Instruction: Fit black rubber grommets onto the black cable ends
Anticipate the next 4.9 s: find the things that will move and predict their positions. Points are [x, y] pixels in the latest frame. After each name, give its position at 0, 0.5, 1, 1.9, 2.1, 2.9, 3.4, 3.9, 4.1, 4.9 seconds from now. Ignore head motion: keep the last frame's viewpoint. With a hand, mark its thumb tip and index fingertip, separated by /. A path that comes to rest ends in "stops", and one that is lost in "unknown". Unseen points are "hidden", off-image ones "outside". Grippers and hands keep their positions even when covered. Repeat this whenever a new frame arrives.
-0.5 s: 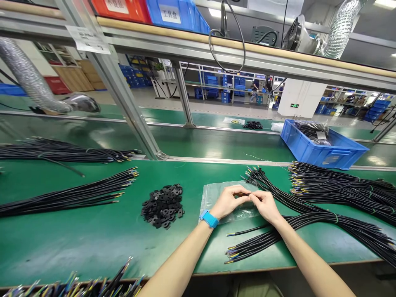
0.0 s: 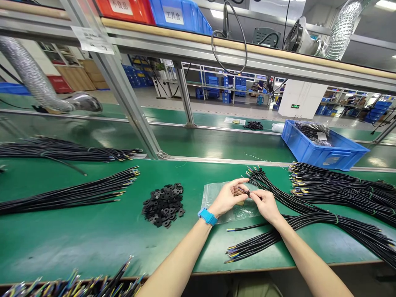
black cable with colored wire tips: [290, 217] [297, 203] hidden hidden hidden hidden hidden hidden hidden hidden
black cable with colored wire tips: [264, 225] [264, 225] [280, 224] [285, 217] [287, 217] [289, 214] stops
black rubber grommet: hidden hidden hidden hidden hidden [238, 183] [238, 184] [243, 191] [244, 191] [246, 193]
left hand: [249, 197]/[248, 181] [225, 178]/[227, 176] [189, 183]/[189, 185] [191, 183]/[195, 183] [192, 183]/[194, 185] [238, 184]/[240, 180] [239, 186]/[239, 180] [244, 194]/[245, 189] stops
right hand: [250, 194]/[248, 201] [263, 176]/[265, 176] [244, 218]/[244, 221] [251, 198]/[250, 202] [250, 197]/[250, 201] [251, 191]/[246, 194] [249, 193]/[245, 194] [250, 192]/[246, 197] stops

